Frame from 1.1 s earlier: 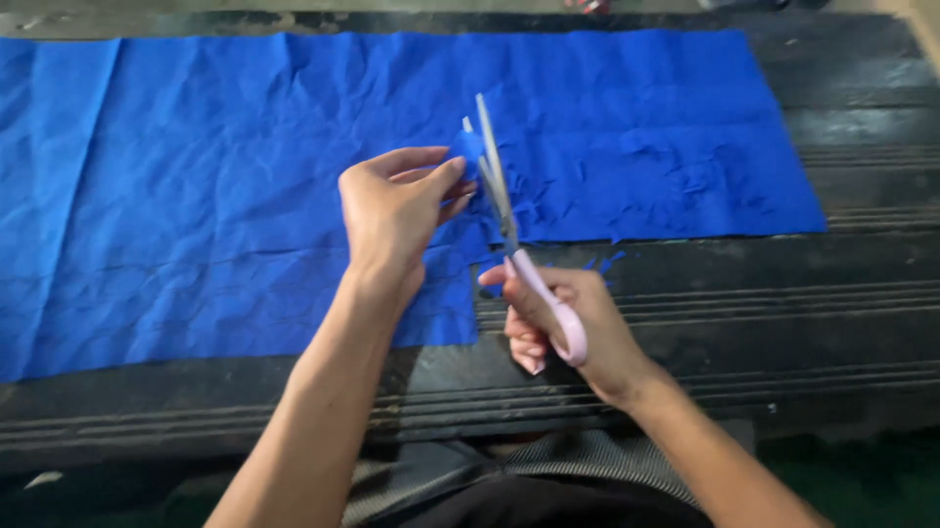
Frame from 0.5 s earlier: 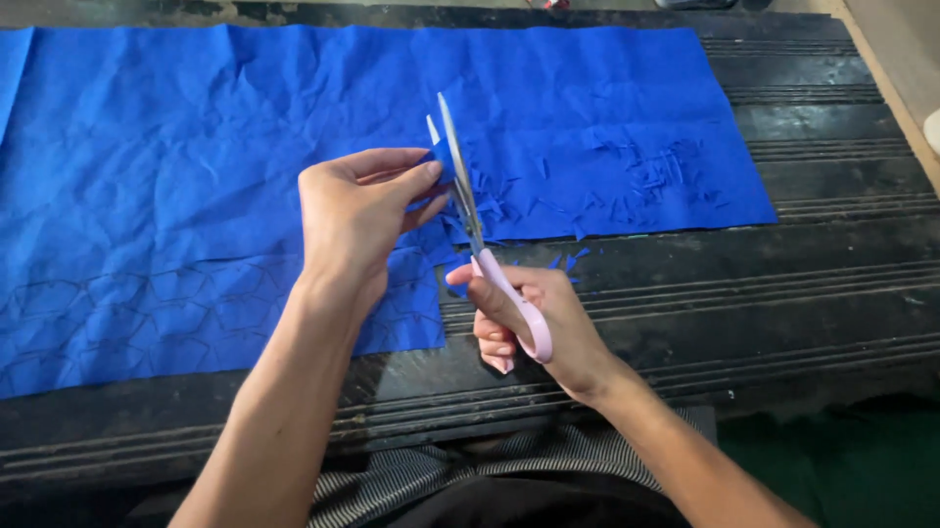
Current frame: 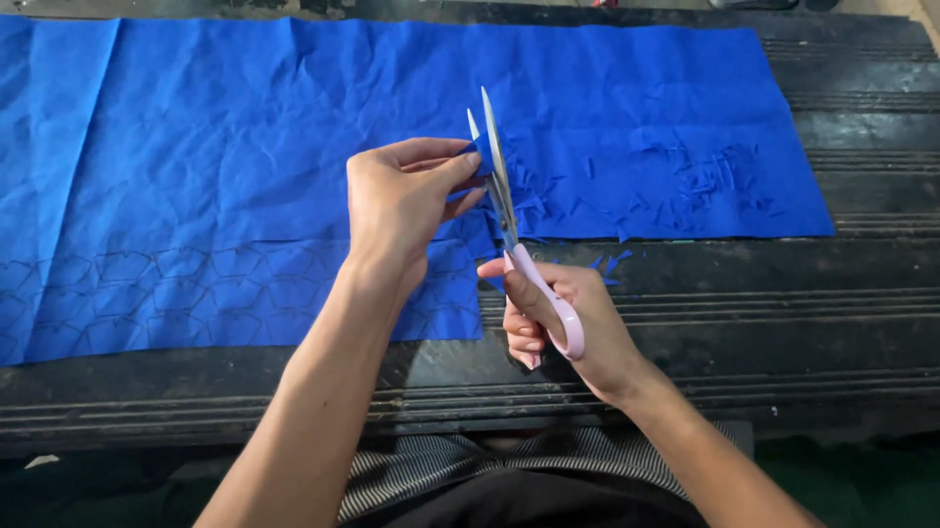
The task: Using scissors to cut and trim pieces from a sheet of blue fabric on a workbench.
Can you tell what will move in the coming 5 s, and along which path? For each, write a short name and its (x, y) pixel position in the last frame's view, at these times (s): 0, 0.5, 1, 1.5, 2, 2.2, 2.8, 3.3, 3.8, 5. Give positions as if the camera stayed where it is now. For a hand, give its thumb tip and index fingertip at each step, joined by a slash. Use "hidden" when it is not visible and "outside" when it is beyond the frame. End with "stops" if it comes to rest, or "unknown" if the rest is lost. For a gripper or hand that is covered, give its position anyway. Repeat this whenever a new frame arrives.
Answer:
left hand: (477, 160)/(469, 146) (485, 157)/(479, 153) (480, 155)/(468, 143) (471, 156)/(458, 148) (465, 155)/(463, 143) (469, 149)/(464, 142) (477, 140)/(466, 138) (481, 144)/(470, 142) (482, 147)/(471, 144) (463, 150)/(465, 130)
right hand: (499, 263)/(487, 304) (504, 272)/(477, 279) (496, 270)/(475, 277) (491, 257)/(470, 283) (488, 257)/(466, 274) (492, 260)/(470, 270) (498, 255)/(470, 269) (501, 254)/(472, 273) (501, 257)/(481, 281) (499, 252)/(473, 266)

